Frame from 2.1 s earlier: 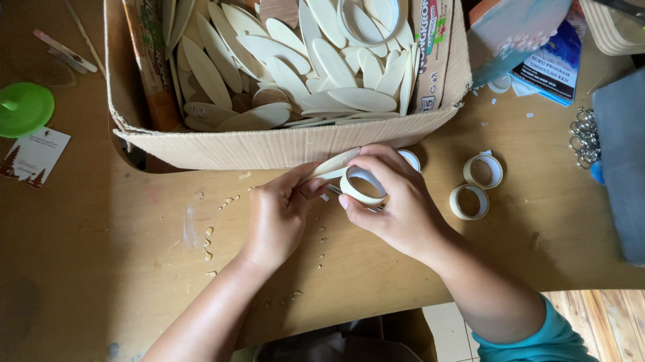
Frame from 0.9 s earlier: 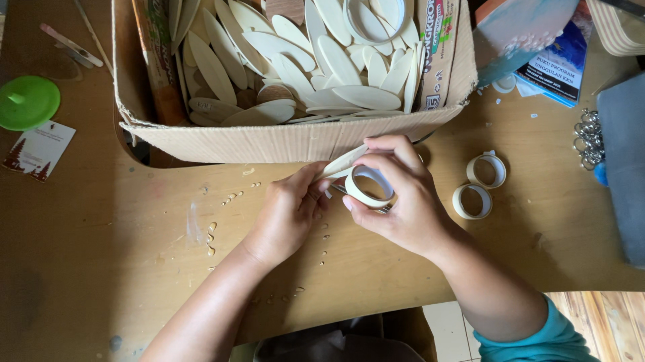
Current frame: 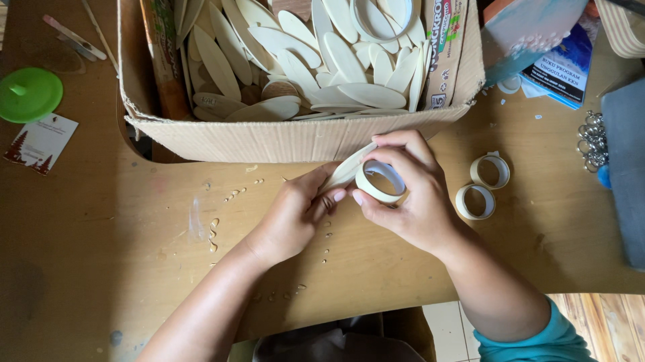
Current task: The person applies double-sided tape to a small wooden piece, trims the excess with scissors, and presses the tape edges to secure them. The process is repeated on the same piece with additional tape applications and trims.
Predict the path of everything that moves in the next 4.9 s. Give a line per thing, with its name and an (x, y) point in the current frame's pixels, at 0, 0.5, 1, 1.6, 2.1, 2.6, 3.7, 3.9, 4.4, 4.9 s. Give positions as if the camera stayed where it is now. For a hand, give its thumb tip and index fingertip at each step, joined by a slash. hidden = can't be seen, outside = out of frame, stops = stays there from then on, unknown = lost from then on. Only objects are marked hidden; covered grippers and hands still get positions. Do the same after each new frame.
double-sided tape roll: (381, 181) (380, 181) (383, 182) (378, 187) (378, 188) (374, 195) (368, 193) (369, 194) (377, 188) (380, 191)
left hand: (347, 191)/(351, 166) (334, 178)/(343, 165) (351, 192)/(355, 167) (342, 186)/(343, 178) (338, 185)/(341, 177) (339, 184)/(346, 179) (340, 175)/(348, 159) (340, 177)/(348, 161) (341, 190)/(353, 147) (337, 179)/(356, 160)
right hand: (357, 192)/(367, 162) (356, 194)/(364, 160) (358, 195)/(368, 161) (355, 201)/(364, 166) (354, 204)/(364, 167) (349, 210)/(358, 170) (341, 212)/(351, 166) (342, 213)/(352, 167) (348, 205)/(358, 160) (348, 209)/(357, 168)

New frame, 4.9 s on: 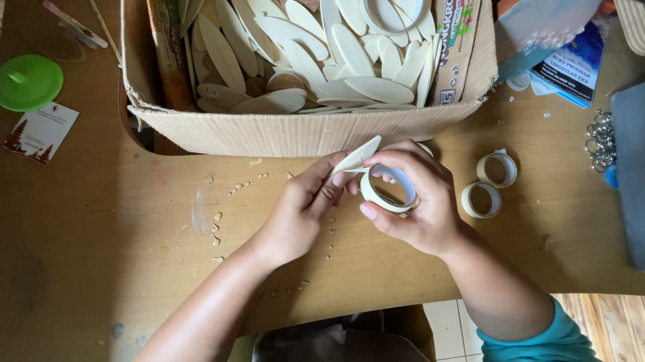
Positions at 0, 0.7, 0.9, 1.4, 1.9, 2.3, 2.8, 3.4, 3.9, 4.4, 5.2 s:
oval wooden piece: (356, 158) (353, 158) (353, 158) (354, 158) (359, 159) (358, 163) (359, 165) (354, 166) (353, 167) (354, 176) (348, 193)
double-sided tape roll: (389, 188) (378, 193) (377, 194) (377, 187) (391, 183) (398, 167) (404, 174) (399, 188) (397, 190) (395, 188) (403, 182)
left hand: (345, 175)/(364, 156) (344, 171)/(354, 179) (343, 172)/(351, 181) (347, 171)/(354, 169) (348, 177)/(355, 164) (345, 176)/(354, 166) (347, 179)/(352, 172) (347, 173)/(349, 192) (352, 173)/(353, 185) (353, 187)/(361, 189) (331, 170)/(372, 191)
right hand: (356, 206)/(366, 164) (344, 229)/(368, 156) (343, 223)/(367, 156) (373, 168)/(376, 162) (392, 152)/(390, 156) (399, 144)/(400, 144) (405, 146)/(397, 146) (401, 159)/(395, 155) (400, 163)/(397, 158) (398, 161)/(394, 157) (407, 155)/(404, 149)

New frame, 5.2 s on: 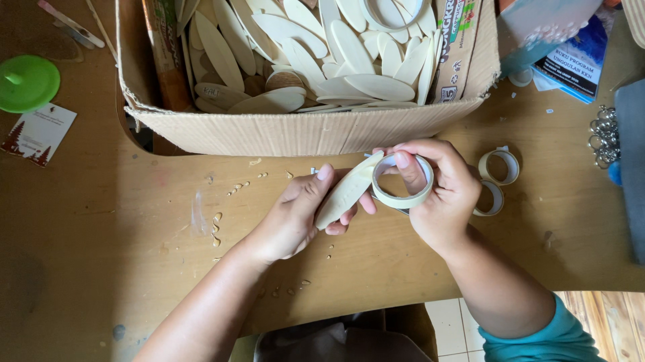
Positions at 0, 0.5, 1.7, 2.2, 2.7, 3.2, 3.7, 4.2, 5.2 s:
oval wooden piece: (347, 192) (359, 173) (359, 176) (359, 169) (360, 171) (360, 176) (361, 175) (363, 180) (360, 183)
double-sided tape roll: (402, 180) (404, 184) (398, 194) (405, 188) (406, 193) (408, 194) (408, 191) (416, 183) (418, 184)
left hand: (329, 169)/(371, 189) (345, 183)/(364, 189) (353, 188)/(360, 188) (352, 185)/(359, 172) (353, 183)/(356, 178) (355, 184)/(364, 176) (358, 183)/(360, 176) (361, 188)/(361, 177) (363, 189)/(363, 186)
right hand: (406, 153)/(403, 147) (409, 156)/(408, 151) (403, 164)/(398, 160) (410, 163)/(406, 157) (412, 167)/(408, 159) (415, 169)/(410, 159) (415, 166)/(411, 159) (422, 157)/(420, 148) (424, 157)/(421, 148)

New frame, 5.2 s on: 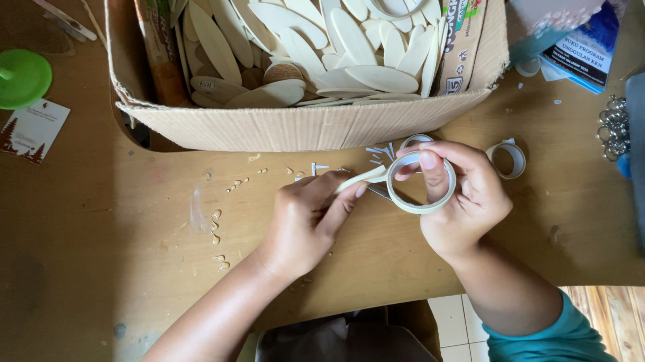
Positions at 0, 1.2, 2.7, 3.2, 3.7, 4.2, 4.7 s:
double-sided tape roll: (421, 181) (414, 175) (433, 170) (433, 171) (434, 176) (432, 169) (436, 171)
left hand: (364, 185)/(364, 183) (354, 180)/(372, 192) (363, 194)/(365, 196) (359, 187)/(367, 192) (356, 187)/(361, 187) (354, 188)/(362, 174) (352, 187)/(357, 169)
right hand: (428, 152)/(425, 143) (424, 145)/(425, 138) (441, 138)/(438, 133) (441, 141)/(439, 136) (443, 150)/(446, 143) (441, 145)/(446, 142) (447, 147)/(453, 143)

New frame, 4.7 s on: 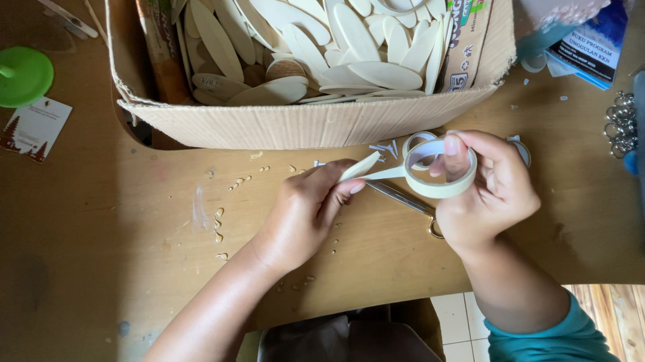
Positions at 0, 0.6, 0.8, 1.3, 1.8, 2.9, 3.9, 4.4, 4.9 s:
oval wooden piece: (360, 168) (358, 172) (356, 180) (348, 194) (346, 206) (354, 199) (361, 190) (363, 175) (362, 181)
double-sided tape roll: (440, 168) (437, 161) (438, 161) (437, 155) (435, 153) (440, 146) (432, 165) (437, 175) (436, 160)
left hand: (356, 185)/(360, 167) (353, 185)/(365, 181) (356, 184)/(367, 186) (346, 185)/(369, 200) (349, 177)/(372, 221) (339, 207)/(390, 188) (356, 196)/(373, 187) (360, 187)/(364, 186) (363, 189)/(365, 191)
right hand: (452, 143)/(458, 140) (447, 136)/(452, 135) (448, 136)/(451, 135) (444, 129)/(449, 130) (440, 125)/(444, 127) (442, 122)/(447, 123) (444, 139)/(444, 134) (454, 151)/(457, 142) (450, 137)/(450, 135)

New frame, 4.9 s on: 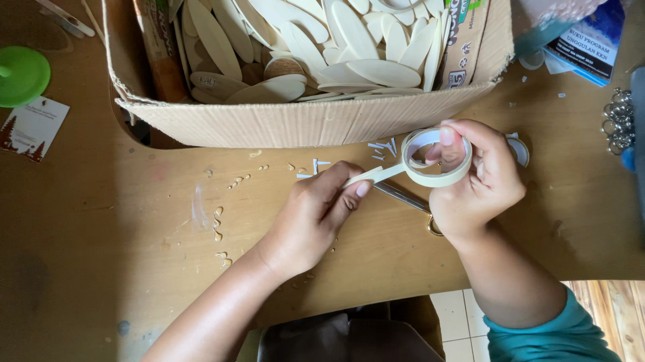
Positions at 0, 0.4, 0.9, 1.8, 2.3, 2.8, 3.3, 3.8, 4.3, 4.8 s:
oval wooden piece: (362, 178) (364, 176) (355, 170) (345, 206) (348, 208) (343, 206) (335, 214) (328, 218) (325, 212) (325, 214)
double-sided tape roll: (436, 157) (434, 160) (421, 157) (367, 189) (391, 196) (396, 192) (401, 188) (404, 188) (397, 189) (403, 192)
left hand: (364, 187)/(365, 188) (363, 189)/(368, 175) (355, 181)/(363, 181) (352, 203)/(365, 214) (345, 213)/(362, 218) (347, 203)/(360, 214) (338, 209)/(365, 214) (323, 218)/(368, 208) (331, 196)/(358, 203) (332, 203)/(360, 208)
right hand: (450, 134)/(450, 132) (445, 138)/(444, 133) (434, 133)/(428, 125) (370, 200)/(348, 177) (371, 215)/(359, 195) (373, 207)/(369, 200) (378, 196)/(373, 200) (394, 188)/(375, 195) (408, 200)/(364, 187) (426, 200)/(370, 193)

